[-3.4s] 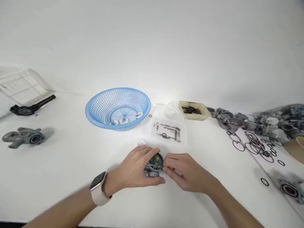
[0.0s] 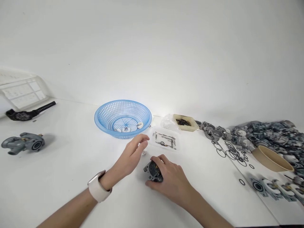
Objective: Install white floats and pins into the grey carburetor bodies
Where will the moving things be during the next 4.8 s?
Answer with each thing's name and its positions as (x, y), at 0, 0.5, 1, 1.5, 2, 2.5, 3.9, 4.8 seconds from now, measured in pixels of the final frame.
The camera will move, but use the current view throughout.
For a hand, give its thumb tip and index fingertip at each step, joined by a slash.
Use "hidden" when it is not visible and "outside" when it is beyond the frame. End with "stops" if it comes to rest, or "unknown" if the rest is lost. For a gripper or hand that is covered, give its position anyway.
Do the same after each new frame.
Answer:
grey carburetor body: (153, 171) (167, 121) (157, 117) (160, 118) stops
grey carburetor body: (24, 143) (24, 143) (24, 143) (24, 143) (31, 141) (132, 168) (158, 162) (158, 162)
white plastic float: (144, 153) (144, 153) (144, 153) (144, 153) (144, 153) (150, 156) (173, 166) (168, 157)
left hand: (145, 139)/(149, 141) (148, 147)/(148, 148) (144, 160)/(144, 151) (126, 176)/(130, 163) (44, 140)/(46, 137) (134, 178)/(148, 149) (153, 166)/(161, 153) (162, 171)/(163, 146)
right hand: (150, 184)/(151, 161) (166, 125)/(161, 117) (154, 118)/(153, 116) (165, 128)/(161, 121) (166, 141)/(165, 143) (147, 158)/(147, 159) (169, 167)/(166, 164) (167, 163)/(167, 152)

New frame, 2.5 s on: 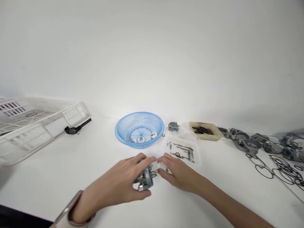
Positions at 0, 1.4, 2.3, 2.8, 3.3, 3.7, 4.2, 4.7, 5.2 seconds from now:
grey carburetor body: (144, 177) (172, 174) (171, 174) (178, 179) stops
white plastic float: (162, 167) (187, 180) (181, 170) (178, 177) stops
left hand: (145, 188)/(158, 159) (167, 178)/(174, 165) (175, 185)/(176, 157) (176, 194)/(178, 160) (180, 187)/(179, 175) (178, 184)/(180, 173) (181, 188)/(180, 176) (181, 187)/(180, 175) (180, 186)/(180, 175)
right hand: (158, 168)/(160, 170) (182, 181)/(179, 177) (180, 176)/(179, 164) (178, 188)/(174, 166) (190, 150)/(183, 149) (178, 149)/(176, 147) (176, 148)/(172, 149) (185, 148)/(180, 149) (189, 150)/(182, 149)

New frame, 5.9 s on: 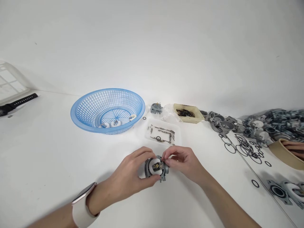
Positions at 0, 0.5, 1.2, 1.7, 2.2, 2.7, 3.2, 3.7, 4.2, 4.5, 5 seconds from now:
right hand: (165, 160)/(164, 160) (163, 158)/(163, 156) (162, 157)/(162, 153) (163, 156)/(162, 153) (164, 155)/(160, 156) (166, 156)/(161, 157) (170, 161)/(163, 149) (169, 171)/(162, 154) (169, 173)/(161, 155) (169, 173)/(161, 155) (168, 178)/(161, 154)

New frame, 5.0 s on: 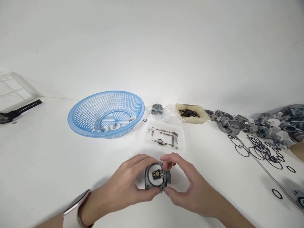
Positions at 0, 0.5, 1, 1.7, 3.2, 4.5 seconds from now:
right hand: (171, 187)/(162, 161) (170, 182)/(163, 158) (172, 180)/(163, 157) (172, 183)/(163, 159) (170, 176)/(163, 162) (171, 177)/(162, 164)

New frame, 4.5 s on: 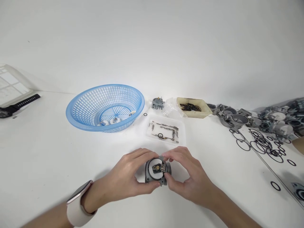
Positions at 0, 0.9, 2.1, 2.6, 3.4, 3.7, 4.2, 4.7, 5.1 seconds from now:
left hand: (155, 180)/(163, 159) (155, 179)/(162, 161) (156, 180)/(162, 162) (155, 181)/(163, 163) (155, 179)/(162, 160) (155, 181)/(160, 165) (155, 180)/(161, 164) (156, 181)/(161, 164) (156, 181)/(160, 161)
right hand: (170, 170)/(162, 157) (170, 172)/(160, 157) (171, 175)/(162, 158) (170, 172)/(160, 159) (170, 171)/(160, 158) (170, 173)/(160, 161) (169, 173)/(160, 161) (169, 174)/(162, 162) (166, 172)/(166, 162)

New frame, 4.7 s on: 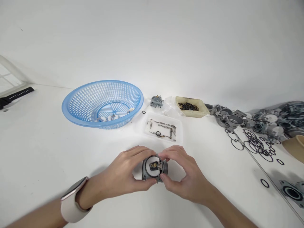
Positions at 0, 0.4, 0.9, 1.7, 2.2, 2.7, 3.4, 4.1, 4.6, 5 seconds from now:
left hand: (153, 177)/(158, 161) (153, 178)/(158, 159) (152, 177)/(158, 158) (153, 176)/(157, 159) (151, 174)/(158, 159) (153, 172)/(156, 158) stops
right hand: (165, 170)/(159, 159) (163, 169)/(163, 159) (161, 183)/(167, 160) (166, 170)/(158, 161) (167, 167)/(160, 159) (167, 170)/(159, 161) stops

